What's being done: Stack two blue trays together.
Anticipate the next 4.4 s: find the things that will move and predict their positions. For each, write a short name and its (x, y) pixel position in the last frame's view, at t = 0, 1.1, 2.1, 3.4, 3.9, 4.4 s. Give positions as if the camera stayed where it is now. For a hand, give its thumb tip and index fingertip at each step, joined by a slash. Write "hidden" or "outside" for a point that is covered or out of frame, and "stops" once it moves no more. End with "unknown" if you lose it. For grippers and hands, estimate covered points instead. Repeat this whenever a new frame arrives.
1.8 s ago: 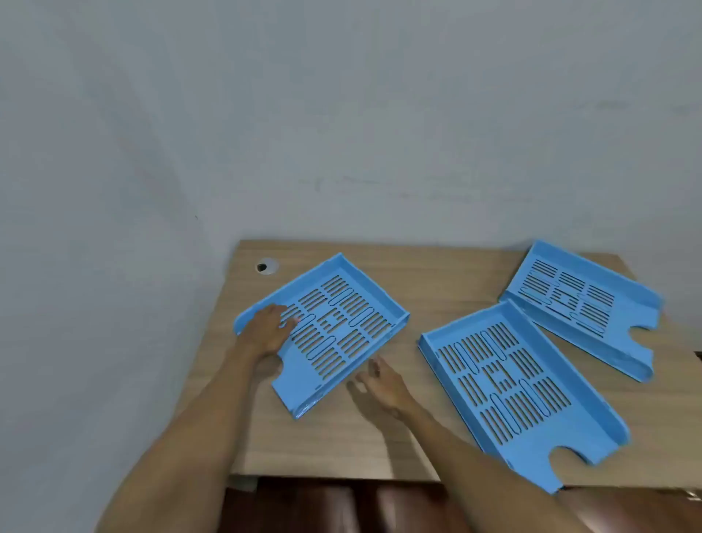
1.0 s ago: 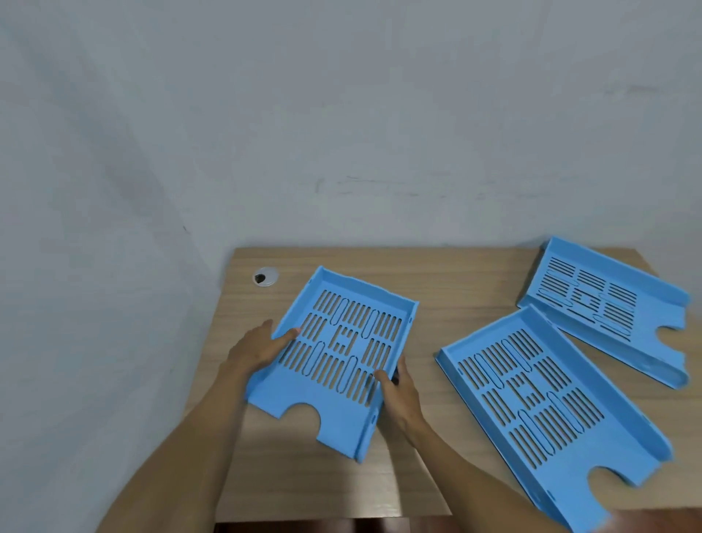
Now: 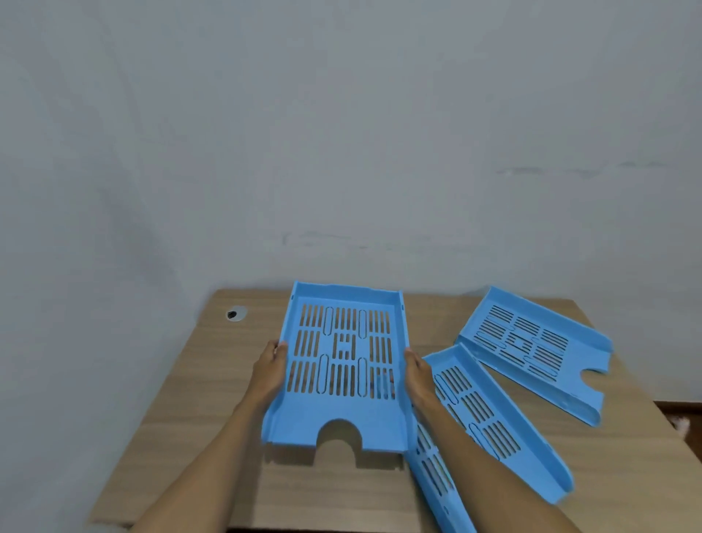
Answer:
blue plastic letter tray: (342, 366) (477, 430) (436, 412) (428, 401) stops
blue plastic letter tray: (485, 431) (485, 431) (433, 427) (425, 416) stops
left hand: (285, 340)/(294, 351) (427, 437)/(429, 434) (386, 392)/(385, 385) (373, 384)/(381, 377) (373, 392)/(380, 383) (371, 386)/(379, 381)
right hand: (406, 351)/(397, 355) (526, 387)/(509, 390) (500, 389)/(486, 391) (492, 383)/(478, 377) (493, 391)/(481, 388) (495, 391)/(477, 397)

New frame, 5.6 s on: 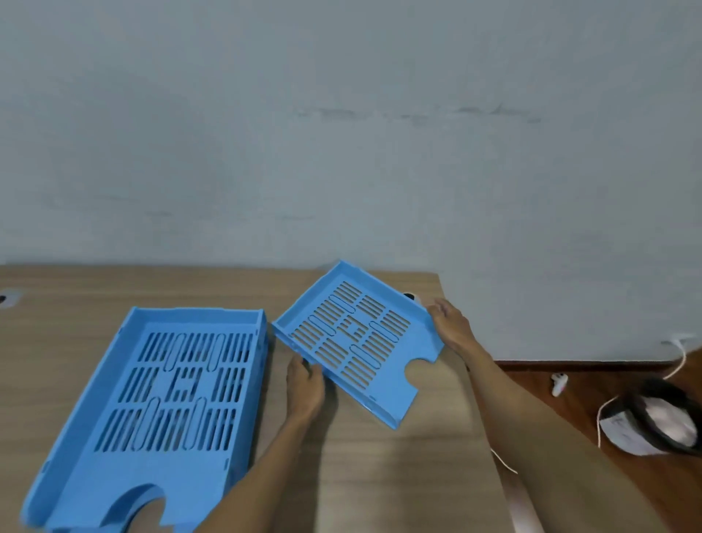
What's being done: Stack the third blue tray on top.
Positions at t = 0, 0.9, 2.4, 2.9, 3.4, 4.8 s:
blue plastic letter tray: (165, 409) (165, 409) (165, 409) (165, 409) (165, 409) (170, 422)
blue plastic letter tray: (360, 339) (372, 354) (136, 410) (151, 407) stops
left hand: (318, 363)/(316, 358) (324, 362)/(318, 342) (34, 389)/(63, 372) (53, 389)/(74, 365) (61, 382)/(88, 370) (59, 402)/(114, 408)
right hand: (431, 306)/(434, 300) (438, 344)/(443, 360) (183, 380)/(221, 361) (192, 384)/(229, 363) (209, 373)/(237, 360) (223, 399)/(198, 406)

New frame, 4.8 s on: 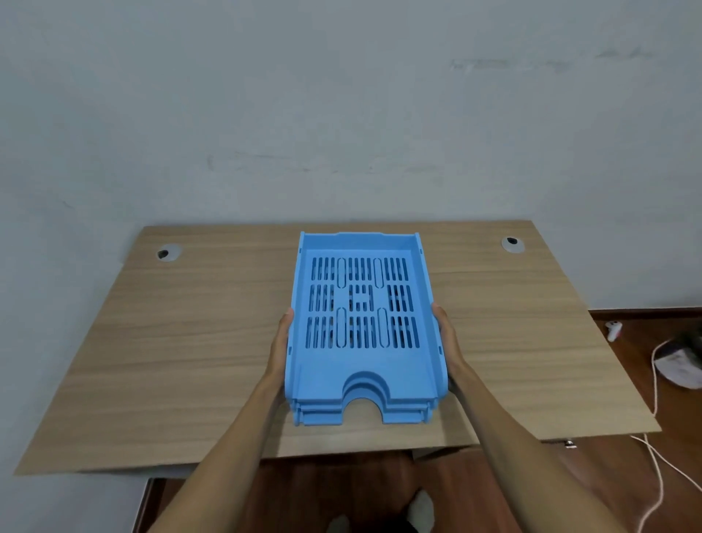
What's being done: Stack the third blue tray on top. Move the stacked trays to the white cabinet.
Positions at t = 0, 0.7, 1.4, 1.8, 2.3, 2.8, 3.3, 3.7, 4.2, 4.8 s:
blue plastic letter tray: (363, 335) (372, 322) (323, 417) outside hidden hidden hidden hidden hidden hidden
blue plastic letter tray: (363, 349) (371, 337) (324, 420) outside hidden hidden hidden hidden hidden hidden
blue plastic letter tray: (363, 318) (375, 306) (328, 433) outside hidden hidden hidden hidden hidden hidden
left hand: (299, 312)/(329, 321) (301, 298)/(338, 309) (188, 465)/(243, 425) outside unknown
right hand: (429, 306)/(402, 315) (452, 287)/(423, 301) (428, 349)/(403, 398) outside unknown

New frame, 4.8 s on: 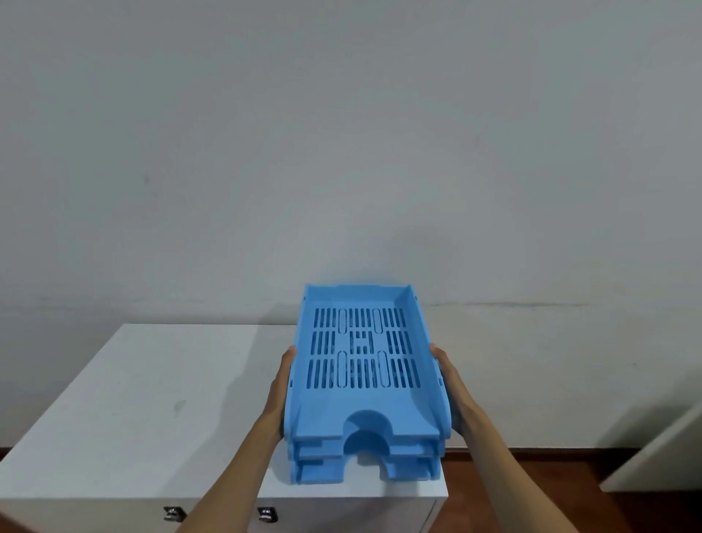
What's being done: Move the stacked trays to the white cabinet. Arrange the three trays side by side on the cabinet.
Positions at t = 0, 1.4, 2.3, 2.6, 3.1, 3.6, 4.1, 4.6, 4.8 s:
blue plastic letter tray: (363, 362) (214, 354) (115, 399) stops
left hand: (302, 348)/(325, 366) (143, 352)/(155, 340) (47, 397)/(63, 382) (53, 391)/(65, 382) (113, 342)/(121, 329) (266, 357)/(273, 348) (308, 374)/(307, 359) stops
right hand: (425, 346)/(405, 361) (279, 326)/(279, 315) (172, 382)/(182, 369) (172, 382)/(186, 370) (220, 324)/(222, 312) (406, 344)/(408, 330) (429, 373)/(418, 371) (429, 371)/(413, 383) (426, 365)/(412, 368)

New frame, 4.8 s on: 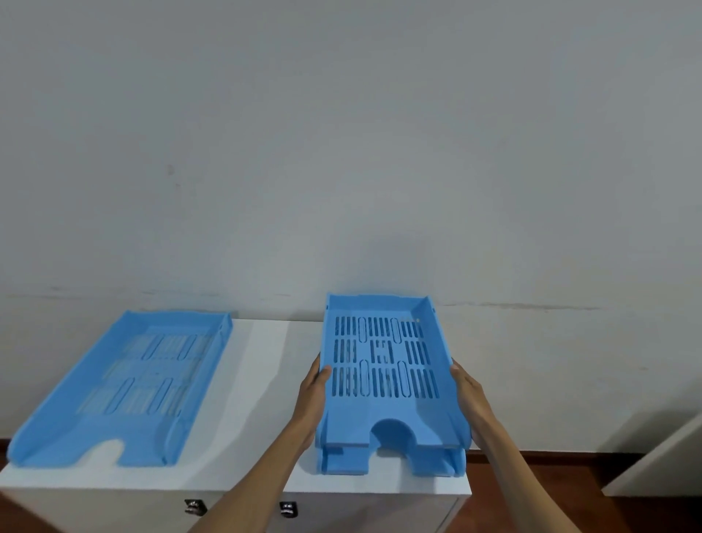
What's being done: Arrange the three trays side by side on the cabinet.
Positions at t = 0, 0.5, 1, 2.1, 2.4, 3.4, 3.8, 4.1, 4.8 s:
blue plastic letter tray: (386, 370) (312, 331) (264, 367) (261, 387) (261, 390) (260, 386) (260, 385) (262, 384) (265, 367)
blue plastic letter tray: (385, 393) (385, 393) (385, 393) (385, 393) (385, 393) (385, 393) (388, 389) (391, 389) (386, 371)
blue plastic letter tray: (137, 386) (137, 386) (137, 386) (137, 386) (137, 386) (137, 386) (129, 379) (129, 379) (141, 362)
left hand: (329, 367)/(331, 353) (249, 335)/(252, 317) (193, 371)/(190, 352) (192, 396)/(185, 369) (200, 397)/(188, 365) (214, 407)/(196, 364) (210, 416)/(195, 366) (207, 414)/(194, 367) (219, 396)/(208, 350)
right hand: (450, 363)/(435, 366) (371, 332)/(373, 318) (314, 367)/(322, 348) (313, 385)/(323, 363) (308, 399)/(328, 372) (290, 416)/(314, 370) (290, 413)/(316, 367) (293, 427)/(319, 386) (298, 399)/(308, 354)

